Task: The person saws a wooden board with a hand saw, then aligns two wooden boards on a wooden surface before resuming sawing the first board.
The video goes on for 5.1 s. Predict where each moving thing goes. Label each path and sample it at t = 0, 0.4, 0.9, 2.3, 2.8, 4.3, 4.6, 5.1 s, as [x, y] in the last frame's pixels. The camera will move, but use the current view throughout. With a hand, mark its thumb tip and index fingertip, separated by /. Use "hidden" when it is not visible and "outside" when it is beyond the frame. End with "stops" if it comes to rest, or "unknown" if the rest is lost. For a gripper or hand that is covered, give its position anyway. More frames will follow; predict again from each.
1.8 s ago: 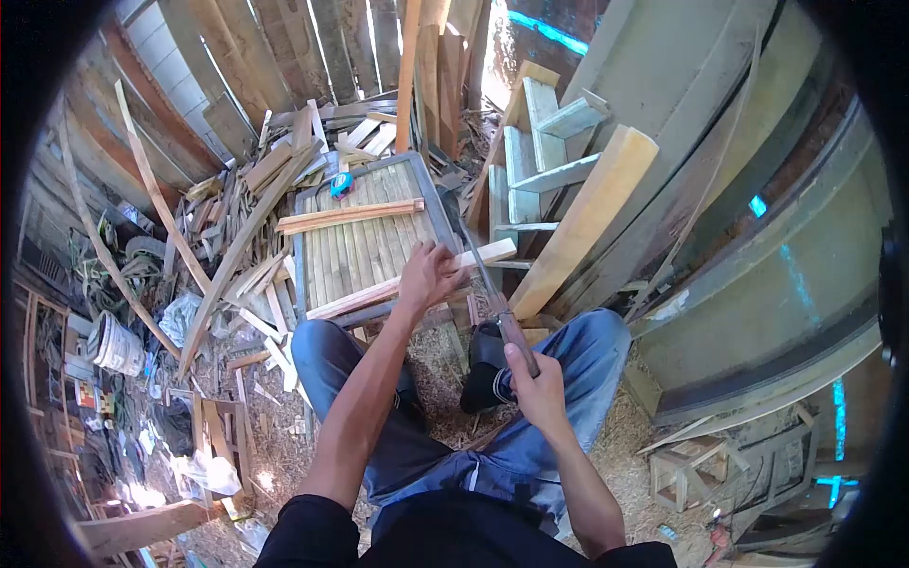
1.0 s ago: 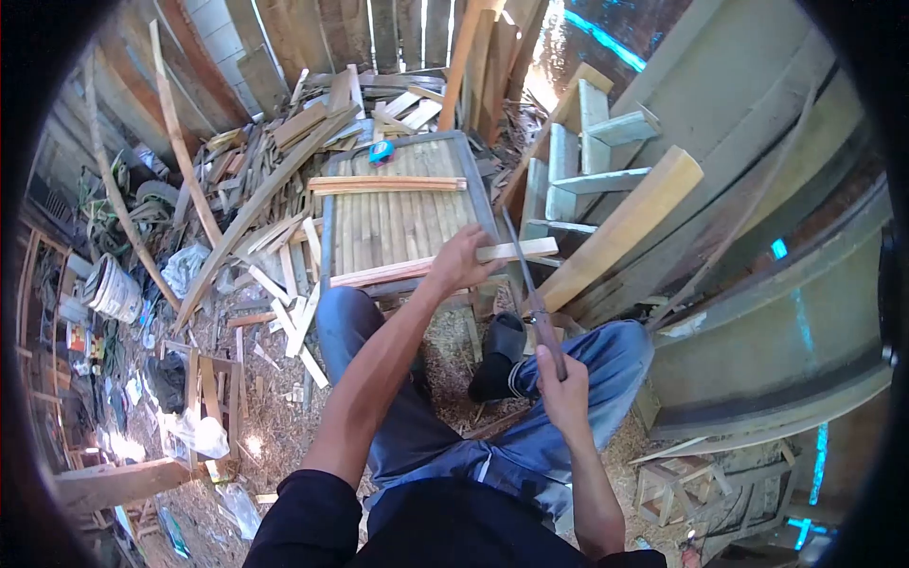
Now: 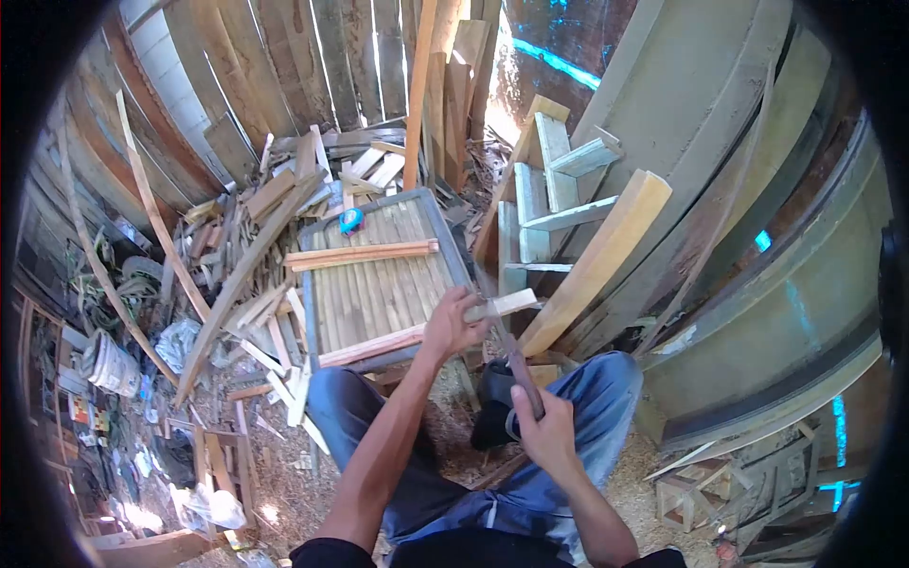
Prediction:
hand saw with brown handle: [510, 345] [515, 362] [507, 350] [513, 339] [519, 355] [523, 381] [501, 321] [502, 311]
right hand: [516, 387]/[521, 393] [525, 410]/[528, 419] [522, 400]/[527, 414] [526, 387]/[524, 389] [524, 396]/[525, 406] [532, 430]/[533, 441] [513, 360]/[516, 380] [522, 357]/[520, 386]

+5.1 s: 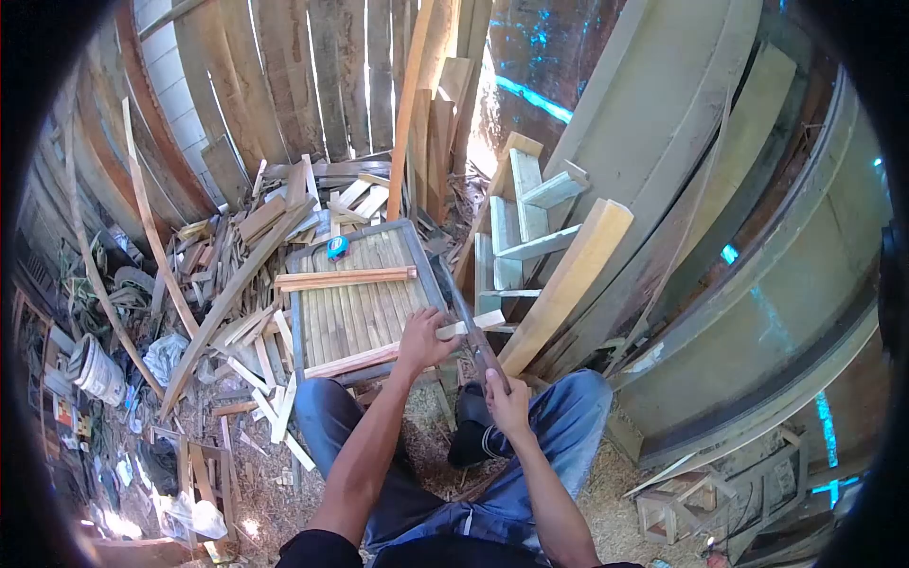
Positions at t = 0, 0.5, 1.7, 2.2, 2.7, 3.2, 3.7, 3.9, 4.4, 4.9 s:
hand saw with brown handle: [472, 329] [470, 328] [471, 343] [470, 344] [480, 375] [494, 402] [466, 339] [477, 364] [484, 382] [491, 401]
right hand: [491, 371]/[490, 399] [492, 368]/[490, 396] [480, 375]/[485, 399] [477, 390]/[482, 406] [487, 420]/[494, 440] [504, 446]/[511, 467] [474, 373]/[480, 392] [489, 406]/[497, 427] [488, 416]/[496, 438] [497, 439]/[499, 454]

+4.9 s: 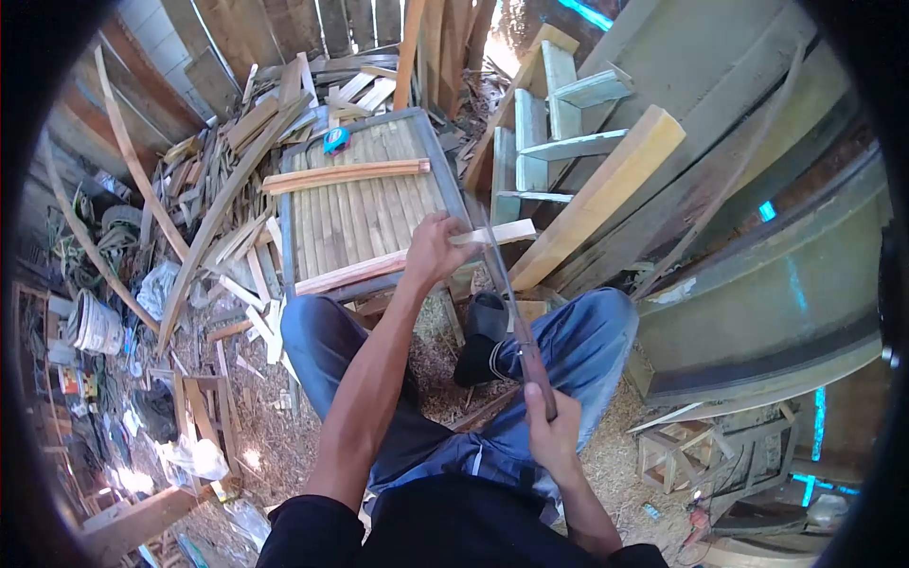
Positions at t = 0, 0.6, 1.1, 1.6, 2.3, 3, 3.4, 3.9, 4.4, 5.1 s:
hand saw with brown handle: [518, 325] [509, 297] [500, 270] [499, 265] [513, 233] [546, 238] [534, 225] [519, 220] [513, 225] [529, 211]
pale narrow wooden board: [415, 258] [416, 258] [419, 260] [417, 256] [418, 254] [410, 243] [407, 244] [408, 236] [410, 234] [409, 243]
left hand: [474, 245]/[460, 230] [477, 247]/[462, 232] [476, 248]/[464, 234] [474, 244]/[460, 233] [480, 242]/[463, 228] [474, 219]/[469, 209] [464, 234]/[460, 217] [463, 223]/[453, 220] [466, 219]/[452, 218] [480, 225]/[465, 220]
right hand: [524, 374]/[523, 390] [513, 348]/[517, 371] [506, 316]/[507, 336] [505, 308]/[506, 328] [546, 263]/[537, 300] [554, 272]/[555, 272] [556, 264]/[553, 275] [545, 256]/[539, 283] [535, 263]/[533, 284] [549, 257]/[545, 282]

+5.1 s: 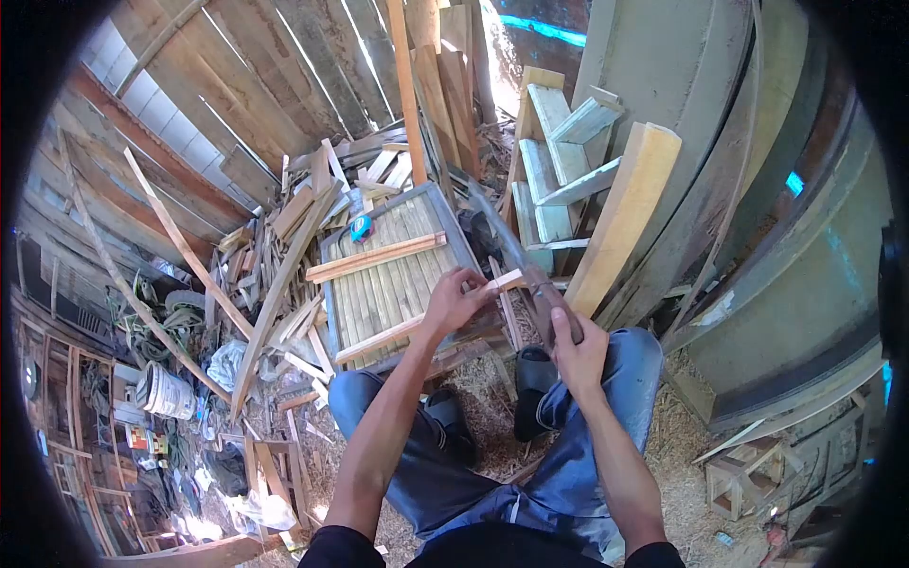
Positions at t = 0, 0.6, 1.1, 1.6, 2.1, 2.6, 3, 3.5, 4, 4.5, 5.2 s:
hand saw with brown handle: [531, 271] [527, 280] [527, 284] [520, 304] [518, 312] [512, 314] [512, 330] [514, 340] [506, 333] [502, 304] [532, 358]
left hand: [494, 291]/[481, 287] [499, 306]/[485, 286] [497, 304]/[488, 288] [490, 302]/[482, 294] [474, 268]/[463, 261] [478, 282]/[470, 280] [488, 291]/[478, 289] stops
right hand: [556, 312]/[560, 336] [552, 315]/[554, 334] [550, 317]/[556, 337] [538, 343]/[549, 351] [537, 358]/[543, 355] [526, 362]/[535, 372] [529, 380]/[541, 394] [525, 390]/[530, 386] [516, 376]/[521, 383] [518, 349]/[525, 353] [545, 407]/[550, 405]

